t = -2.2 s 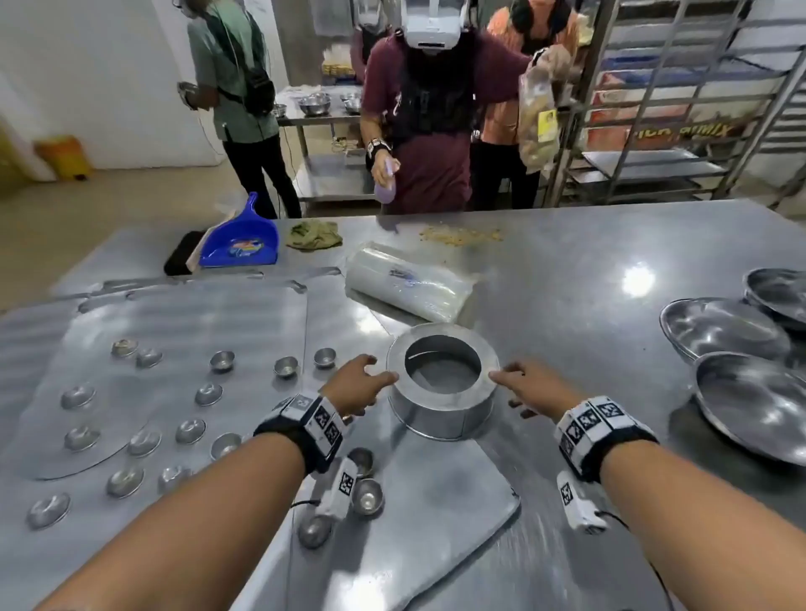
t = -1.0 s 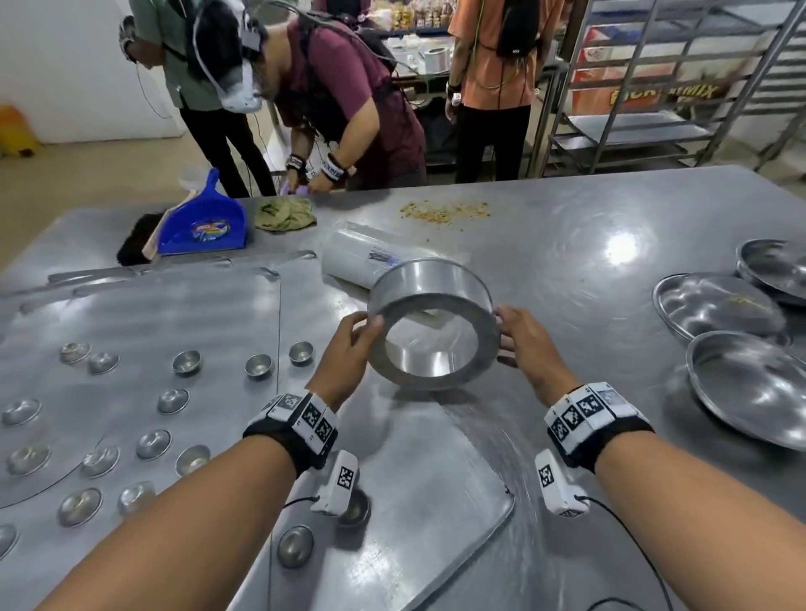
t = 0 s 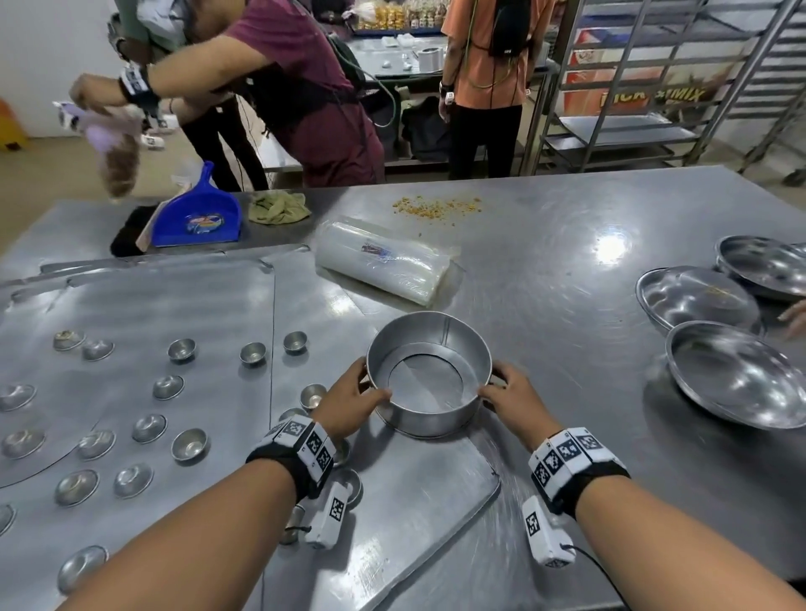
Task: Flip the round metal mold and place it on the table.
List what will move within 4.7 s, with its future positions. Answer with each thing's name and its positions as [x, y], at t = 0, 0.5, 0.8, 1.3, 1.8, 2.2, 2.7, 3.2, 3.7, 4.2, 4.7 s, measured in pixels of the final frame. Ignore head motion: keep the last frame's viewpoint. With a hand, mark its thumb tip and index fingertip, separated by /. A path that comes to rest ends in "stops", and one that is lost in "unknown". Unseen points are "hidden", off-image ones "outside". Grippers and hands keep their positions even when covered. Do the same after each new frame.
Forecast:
flat metal disc: [32, 431] [32, 431] [32, 431] [32, 431] [30, 433] [1, 437] outside outside outside outside outside
small metal cup: [21, 442] [21, 442] [21, 442] [21, 442] [21, 442] outside [26, 431] hidden hidden hidden hidden
small metal cup: [15, 397] [15, 397] [15, 397] [15, 397] [15, 397] outside outside outside outside [9, 411] [7, 414]
left hand: [390, 392]/[385, 362] [350, 393]/[344, 386] [163, 443]/[164, 446] outside outside outside outside outside outside outside outside
right hand: [478, 390]/[477, 366] [439, 366]/[438, 351] [260, 397]/[264, 386] [39, 428]/[60, 415] [60, 423]/[93, 392] outside [19, 437]/[13, 427] outside outside outside/[10, 397] outside

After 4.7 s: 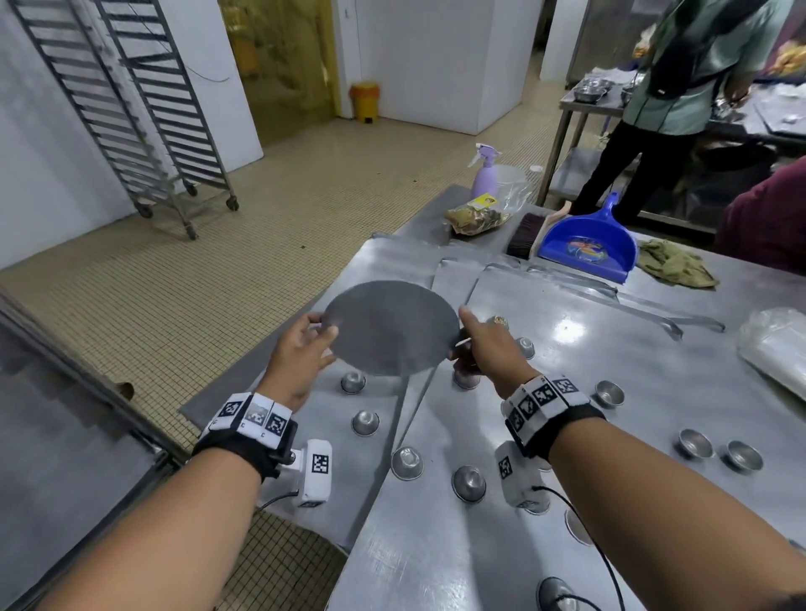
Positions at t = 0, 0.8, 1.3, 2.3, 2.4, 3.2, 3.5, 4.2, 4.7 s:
flat metal disc: [392, 328] [658, 373] outside outside outside outside outside outside outside
left hand: [335, 329]/[333, 320] [599, 357]/[586, 330] outside outside outside outside outside outside outside
right hand: [462, 307]/[452, 346] [750, 438]/[752, 413] outside outside outside outside outside outside outside

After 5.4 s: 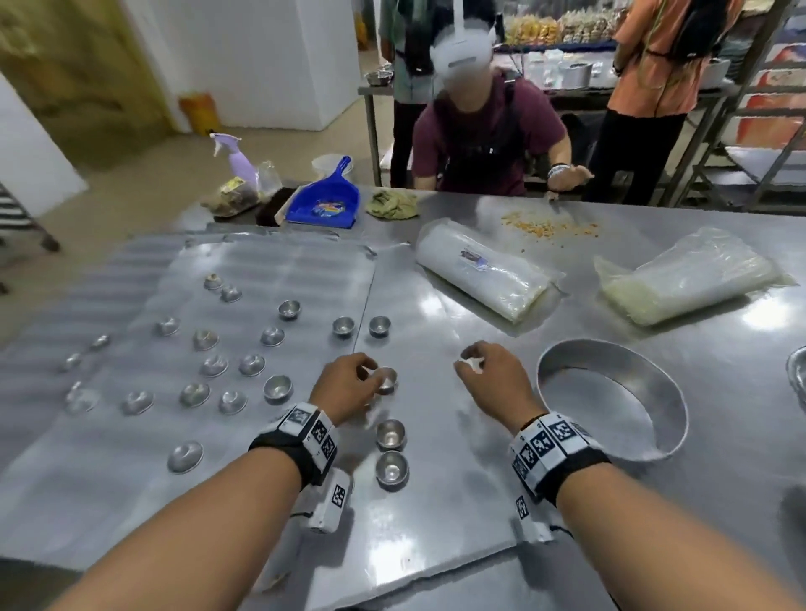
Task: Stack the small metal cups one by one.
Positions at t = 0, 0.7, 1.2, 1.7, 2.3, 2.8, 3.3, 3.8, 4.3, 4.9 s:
small metal cup: [359, 394] [358, 394] [327, 373] [312, 376] [322, 383] [327, 384] [332, 393] [337, 385] [343, 385] [358, 397]
small metal cup: [387, 379] [382, 376] [381, 378] [379, 374] [331, 376] hidden hidden hidden hidden hidden
small metal cup: [390, 435] [390, 435] [390, 435] [390, 435] [390, 435] [390, 435] [395, 417] [351, 383] hidden hidden
left hand: [383, 372]/[377, 370] [355, 389]/[355, 389] [326, 380]/[336, 373] [319, 385]/[327, 378] [317, 385]/[333, 378] [335, 391]/[338, 379] [341, 402]/[344, 390] [333, 400]/[351, 386] [347, 391]/[353, 384] [363, 406]/[368, 397]
right hand: [458, 361]/[462, 355] [384, 391]/[387, 358] [373, 391]/[381, 360] [367, 385]/[381, 364] [317, 392]/[332, 362] [375, 417]/[391, 388] [380, 425]/[394, 400] [337, 398]/[352, 367] [363, 412]/[378, 390] [384, 473]/[393, 436]

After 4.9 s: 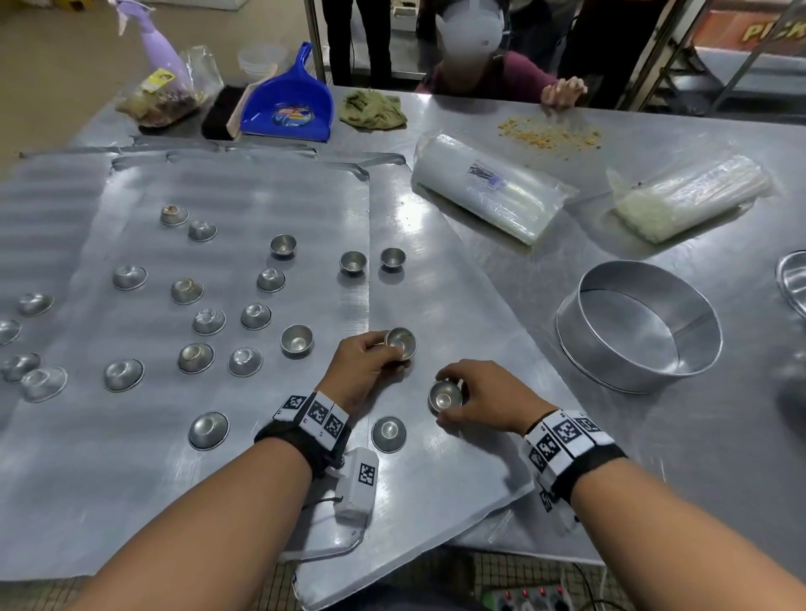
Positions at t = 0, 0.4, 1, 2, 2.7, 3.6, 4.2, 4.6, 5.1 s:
small metal cup: [399, 343] [397, 344] [382, 338] [366, 350] [376, 351] [376, 349] [364, 349] [294, 344] [238, 353]
small metal cup: [445, 397] [427, 346] hidden hidden hidden hidden hidden hidden hidden
small metal cup: [388, 433] [388, 433] [388, 433] [423, 375] [439, 370] [417, 347] [371, 343] hidden hidden
left hand: [405, 352]/[406, 341] [399, 353]/[406, 341] [378, 342]/[386, 345] [370, 355]/[371, 348] [384, 360]/[383, 348] [384, 358]/[385, 348] [358, 347]/[366, 356] [290, 351]/[299, 348] [233, 360]/[240, 352]
right hand: [439, 417]/[437, 379] [418, 362]/[427, 326] [394, 347]/[403, 318] [414, 389]/[413, 360] [423, 387]/[428, 356] [401, 361]/[415, 324] [356, 363]/[369, 317] [332, 330]/[332, 308] [289, 352]/[288, 316]

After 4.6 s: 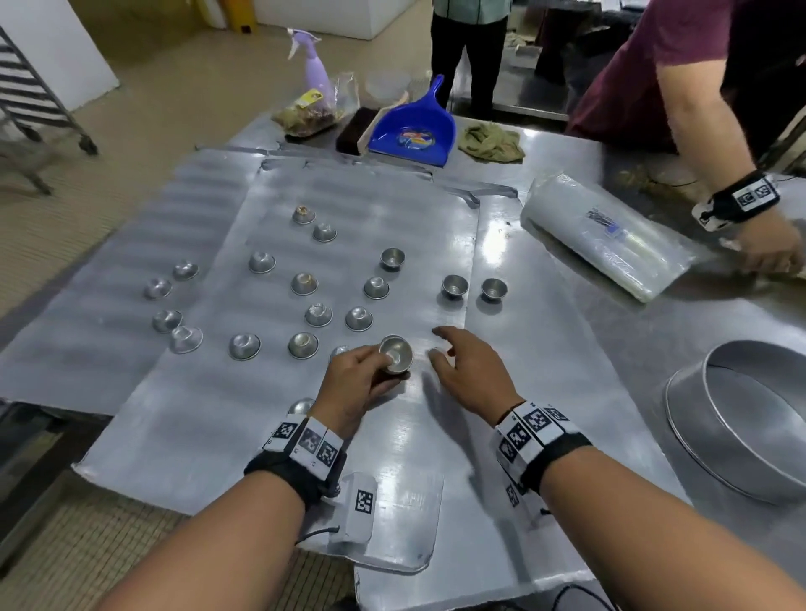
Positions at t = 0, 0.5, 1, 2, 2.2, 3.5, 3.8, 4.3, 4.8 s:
small metal cup: [394, 354] [343, 351] [385, 349] [406, 356] [361, 342] [347, 342] [367, 348] [384, 351] [399, 351]
small metal cup: [392, 349] [390, 348] [446, 357] [413, 351] hidden hidden hidden hidden hidden
small metal cup: [339, 354] [339, 354] [339, 354] [339, 354] [348, 355] [409, 363] [427, 369] [445, 377] [431, 344]
left hand: [390, 360]/[397, 358] [338, 356]/[344, 350] [390, 356]/[392, 349] [398, 356]/[409, 350] [355, 343]/[364, 343] [351, 348]/[352, 340] [376, 354]/[372, 345] [392, 357]/[390, 348] [385, 347]/[394, 350]
right hand: [432, 348]/[433, 326] [384, 360]/[388, 325] [435, 369]/[447, 336] [410, 367]/[421, 327] [409, 356]/[403, 333] [397, 375]/[404, 359] [413, 382]/[423, 368] [430, 396]/[439, 364] [412, 364]/[424, 327]

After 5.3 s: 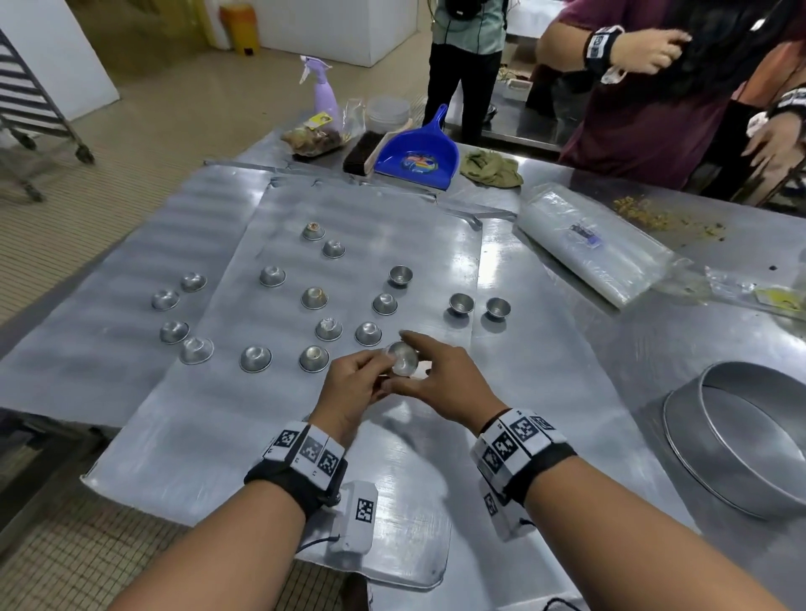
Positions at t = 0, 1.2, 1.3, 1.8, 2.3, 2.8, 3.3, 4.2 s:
small metal cup: [397, 363] [279, 416] [295, 410] [360, 385] [377, 368] [421, 362] [464, 361] [453, 347]
small metal cup: hidden [355, 402] [376, 404] [408, 410] [419, 405] [465, 356] [472, 355] hidden
left hand: [391, 359]/[398, 365] [284, 425]/[285, 416] [301, 418]/[301, 409] [365, 392]/[365, 384] [383, 375]/[382, 369] [425, 360]/[422, 362] [453, 356]/[466, 357] [457, 350]/[455, 350]
right hand: [383, 383]/[400, 331] [350, 422]/[349, 392] [369, 417]/[371, 403] [407, 435]/[412, 395] [412, 422]/[418, 395] [450, 369]/[468, 338] [461, 375]/[468, 334] [495, 319]/[496, 305]

